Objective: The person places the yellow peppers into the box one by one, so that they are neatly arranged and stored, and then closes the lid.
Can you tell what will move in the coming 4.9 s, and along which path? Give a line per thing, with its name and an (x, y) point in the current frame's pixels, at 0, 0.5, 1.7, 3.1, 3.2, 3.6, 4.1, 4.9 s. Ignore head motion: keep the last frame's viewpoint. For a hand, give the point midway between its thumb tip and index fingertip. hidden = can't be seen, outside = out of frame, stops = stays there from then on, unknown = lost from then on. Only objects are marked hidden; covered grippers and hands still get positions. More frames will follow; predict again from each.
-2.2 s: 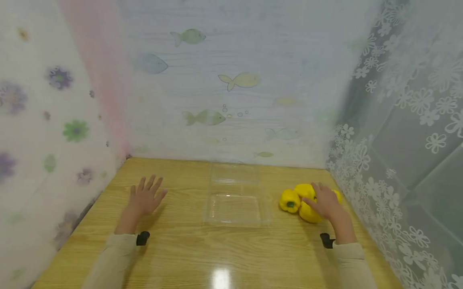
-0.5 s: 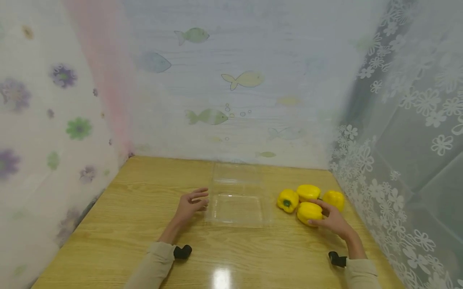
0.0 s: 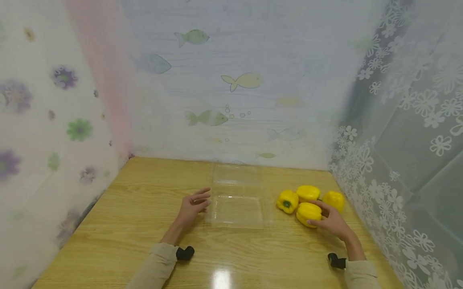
yellow bell pepper: (309, 214) (308, 215) (309, 215) (294, 210) (292, 209) (286, 208) (274, 206) (252, 202)
right hand: (306, 209) (305, 210) (306, 210) (292, 206) (291, 205) (284, 206) (272, 203) (250, 199)

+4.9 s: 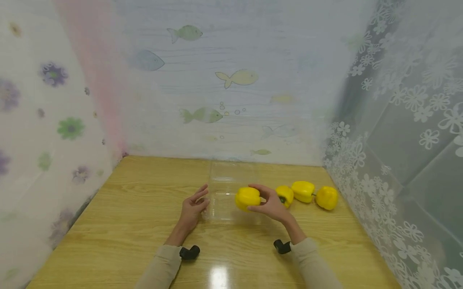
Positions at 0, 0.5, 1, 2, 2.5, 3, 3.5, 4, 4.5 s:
yellow bell pepper: (247, 198) (238, 196) (231, 196) (227, 195) (221, 195) stops
right hand: (246, 196) (236, 194) (228, 192) (225, 191) (222, 192) (222, 190) (222, 190) (231, 186) (259, 178)

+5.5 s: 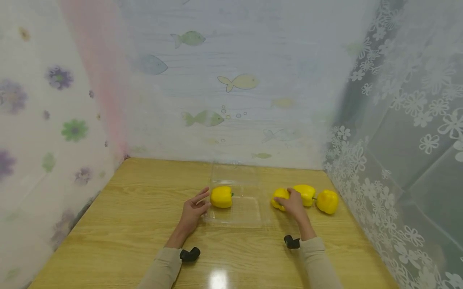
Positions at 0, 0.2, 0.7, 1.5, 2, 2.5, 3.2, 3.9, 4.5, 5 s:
yellow bell pepper: (281, 199) (279, 195) (276, 196) (274, 196) (273, 186) (259, 187) (249, 191) (248, 193) (246, 195) (244, 197)
right hand: (280, 194) (279, 193) (274, 192) (272, 193) (272, 184) (259, 187) (249, 190) (246, 192) stops

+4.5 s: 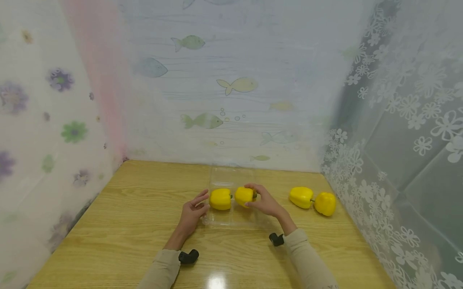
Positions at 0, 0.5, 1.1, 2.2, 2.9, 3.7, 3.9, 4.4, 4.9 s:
right hand: (242, 195) (241, 195) (241, 197) (251, 190) (275, 185) (297, 185) (298, 187) (300, 191) (295, 192)

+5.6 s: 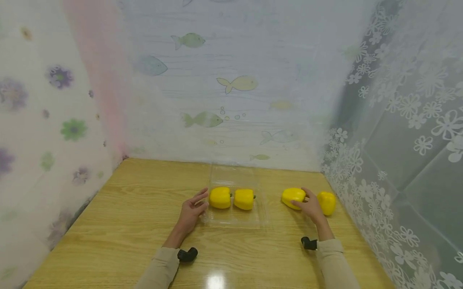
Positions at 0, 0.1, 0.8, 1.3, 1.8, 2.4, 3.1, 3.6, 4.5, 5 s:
yellow bell pepper: (294, 198) (294, 198) (292, 197) (290, 191) (283, 190) (264, 198) (239, 207) (226, 205) (223, 210) (222, 211)
right hand: (295, 194) (294, 195) (293, 193) (292, 190) (285, 188) (265, 196) (240, 204) (229, 201) (225, 209) (225, 208)

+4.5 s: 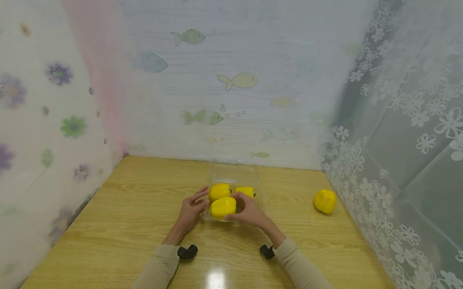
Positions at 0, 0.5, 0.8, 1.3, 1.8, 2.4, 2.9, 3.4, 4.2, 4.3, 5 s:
right hand: (225, 207) (225, 205) (225, 205) (225, 205) (225, 206) (226, 205) (235, 197) (263, 181) (318, 185) (325, 190) (320, 196)

